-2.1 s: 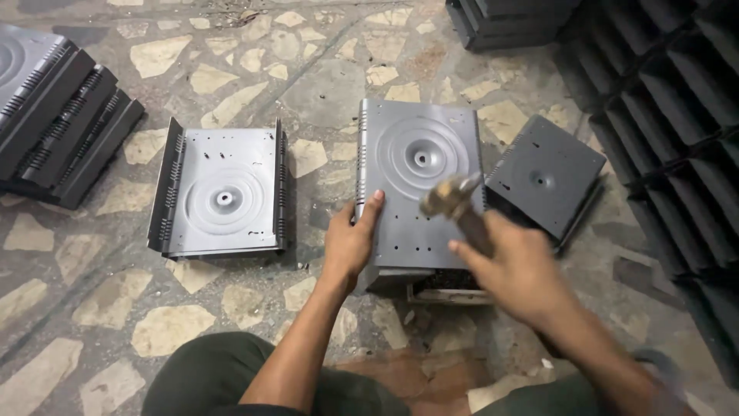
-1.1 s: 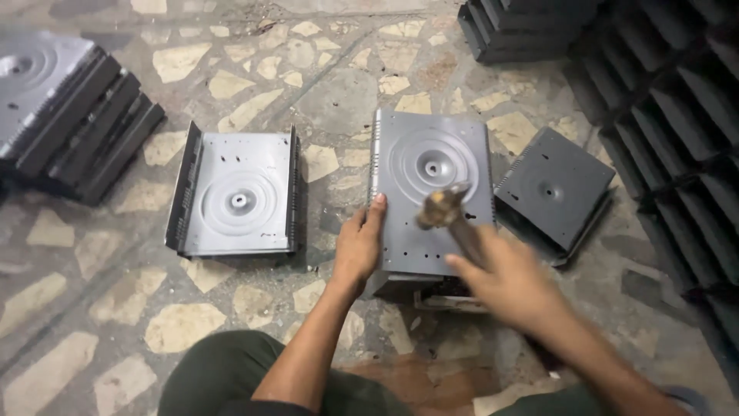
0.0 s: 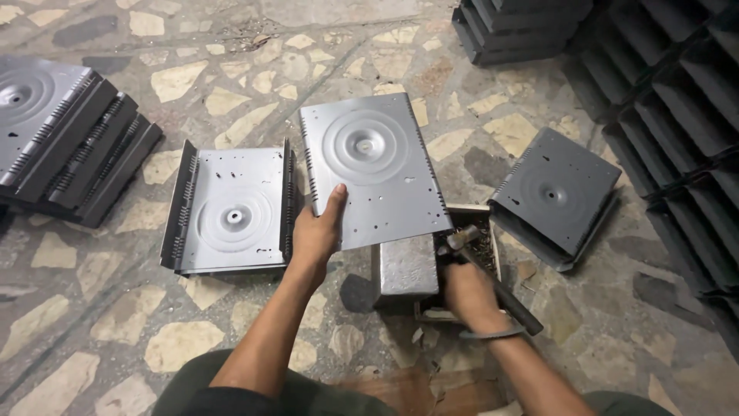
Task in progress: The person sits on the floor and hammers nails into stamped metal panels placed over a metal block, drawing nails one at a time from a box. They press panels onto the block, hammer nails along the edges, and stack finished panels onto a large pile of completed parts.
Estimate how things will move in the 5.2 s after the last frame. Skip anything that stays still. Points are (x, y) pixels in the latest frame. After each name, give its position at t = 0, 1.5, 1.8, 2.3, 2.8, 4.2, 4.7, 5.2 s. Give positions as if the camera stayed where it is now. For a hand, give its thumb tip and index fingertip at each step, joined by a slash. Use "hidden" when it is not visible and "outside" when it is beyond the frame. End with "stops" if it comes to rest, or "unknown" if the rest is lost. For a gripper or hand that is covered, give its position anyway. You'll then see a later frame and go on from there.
hammer with dark handle: (491, 277) (491, 277) hidden hidden hidden (529, 236) (678, 213) (697, 215)
gray stamped metal panel: (372, 170) (378, 172) (379, 172) (384, 172) (381, 172) (379, 180) stops
left hand: (341, 187)/(341, 207) (355, 194)/(350, 207) (360, 199)/(351, 208) (356, 204)/(336, 201) (355, 205)/(337, 201) (356, 209)/(343, 211) stops
right hand: (454, 283)/(454, 283) (466, 235)/(460, 215) (459, 213)/(443, 208) (452, 233)/(442, 221) (451, 233)/(441, 221) (490, 228)/(501, 253) (584, 206)/(591, 217) (605, 205)/(605, 216)

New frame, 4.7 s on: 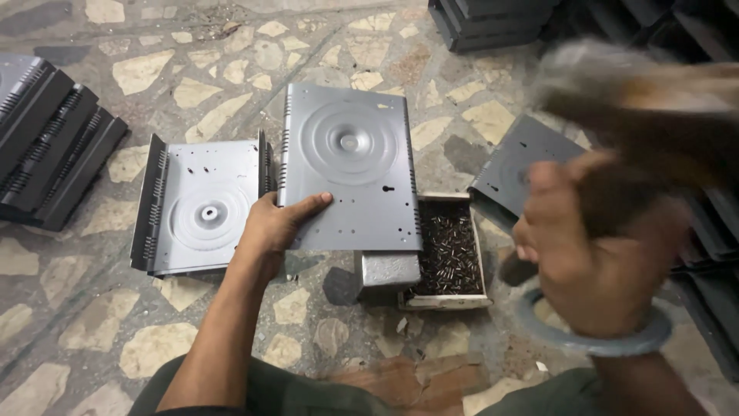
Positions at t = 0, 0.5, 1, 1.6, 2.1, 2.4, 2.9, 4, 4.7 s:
hammer with dark handle: (606, 173) (624, 175) (639, 181) (467, 250) (467, 259) stops
gray stamped metal panel: (350, 168) (351, 167) (350, 167) (346, 165) (366, 154) (326, 85) (204, 158) (191, 186) (190, 189)
left hand: (326, 198)/(315, 200) (326, 197)/(315, 201) (326, 197)/(313, 199) (322, 197)/(314, 201) (304, 182)/(313, 178) (226, 187)/(256, 147) (173, 199)/(175, 189) (186, 253)/(225, 263) (358, 207)/(358, 202)
right hand: (537, 179)/(544, 190) (553, 176)/(555, 188) (525, 197)/(542, 208) (453, 253)/(469, 245) (433, 186)/(422, 180) (399, 158)/(391, 144) (320, 217)/(334, 207) (430, 244)/(433, 240) (432, 247)/(432, 238)

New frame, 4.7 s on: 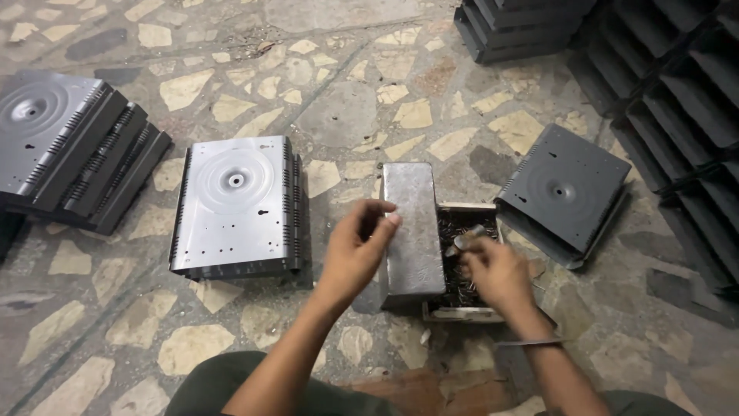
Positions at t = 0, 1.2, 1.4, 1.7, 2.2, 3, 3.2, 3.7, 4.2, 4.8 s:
gray stamped metal panel: (565, 187) (565, 187) (565, 187) (565, 187) (565, 187) (570, 180) (567, 178) (609, 90) (478, 127) (430, 208)
left hand: (394, 219)/(393, 215) (416, 245)/(408, 234) (409, 250)/(401, 238) (407, 254)/(398, 238) (406, 252)/(401, 239) (380, 253)/(367, 215) (373, 252)/(360, 213) (401, 203)/(382, 151) (424, 203)/(381, 158) (390, 223)/(370, 234)
right hand: (466, 260)/(466, 251) (433, 243)/(428, 233) (431, 246)/(431, 233) (430, 249)/(429, 231) (429, 247)/(429, 237) (536, 233)/(567, 196) (559, 223)/(570, 194) (655, 133)/(667, 117) (543, 194)/(529, 170) (479, 229)/(473, 233)

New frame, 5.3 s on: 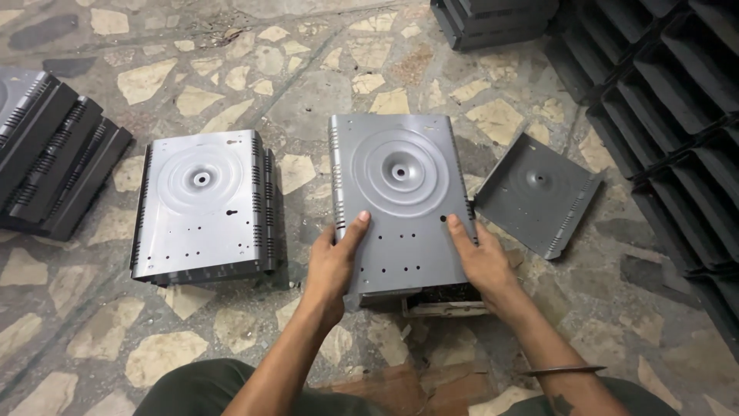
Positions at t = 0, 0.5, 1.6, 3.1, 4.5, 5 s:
hammer with dark handle: hidden hidden hidden (490, 199) (460, 235) (449, 232)
gray stamped metal panel: (402, 200) (402, 200) (403, 199) (403, 202) (401, 215) (394, 201)
left hand: (363, 216)/(342, 229) (364, 217)/(334, 232) (362, 216)/(360, 232) (366, 216)/(362, 229) (364, 216)/(364, 235) (354, 207)/(358, 224)
right hand: (453, 219)/(451, 222) (453, 217)/(452, 224) (466, 213)/(460, 211) (462, 204)/(476, 205) (454, 242)/(473, 233) (439, 249)/(461, 230)

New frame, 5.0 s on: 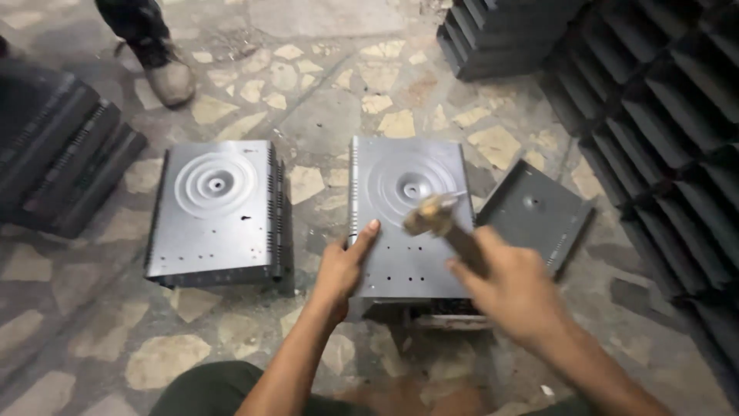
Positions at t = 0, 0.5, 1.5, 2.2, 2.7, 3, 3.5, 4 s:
hammer with dark handle: (464, 245) (482, 282) (511, 312) stops
gray stamped metal panel: (411, 215) (375, 198) (370, 191) (369, 192) (368, 191) (367, 190) (372, 195) (369, 197)
left hand: (370, 219)/(370, 237) (336, 206)/(335, 229) (332, 202)/(335, 221) (334, 203)/(335, 220) (333, 201)/(333, 219) (333, 201)/(336, 218) (332, 206)/(333, 219) (331, 207)/(326, 218)
right hand: (450, 263)/(470, 246) (463, 287)/(463, 273) (434, 281)/(436, 266) (440, 274)/(439, 268) (427, 275)/(423, 263) (441, 263)/(440, 243) (440, 260)/(427, 255) (438, 259)/(423, 252)

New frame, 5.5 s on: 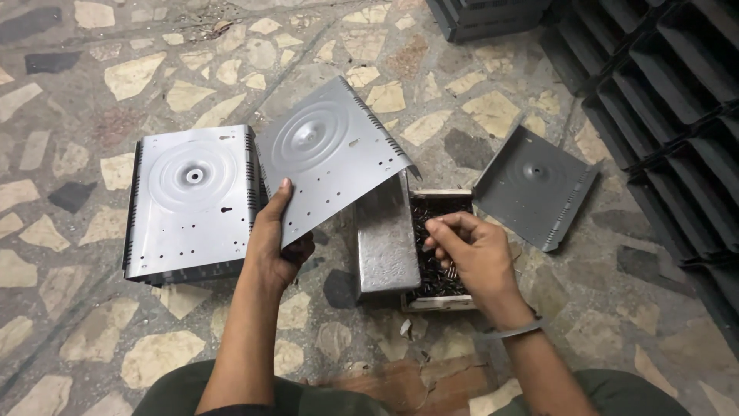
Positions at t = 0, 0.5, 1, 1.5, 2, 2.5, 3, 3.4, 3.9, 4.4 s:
hammer with dark handle: (503, 290) (503, 290) (503, 290) (503, 290) (503, 290) (503, 290) (503, 290) (503, 290) (486, 269) (508, 217)
gray stamped metal panel: (326, 159) (326, 158) (327, 159) (329, 159) (329, 161) (349, 163) (346, 169) stops
small dark nail: (428, 222) (426, 229) (427, 228) (407, 238) (408, 239) hidden hidden hidden hidden hidden
left hand: (285, 179)/(298, 202) (286, 177)/(298, 200) (288, 177)/(300, 199) (288, 179)/(300, 201) (288, 179)/(300, 200) (297, 183)/(308, 192) (300, 183)/(299, 190) (302, 182)/(298, 192) stops
right hand: (436, 228)/(432, 229) (437, 233)/(427, 223) (439, 235)/(435, 220) (416, 244)/(409, 236) (434, 225)/(429, 205) (430, 227)/(417, 208) (424, 225)/(413, 206) (424, 225)/(414, 206) (439, 244)/(447, 228) (482, 225)/(482, 233)

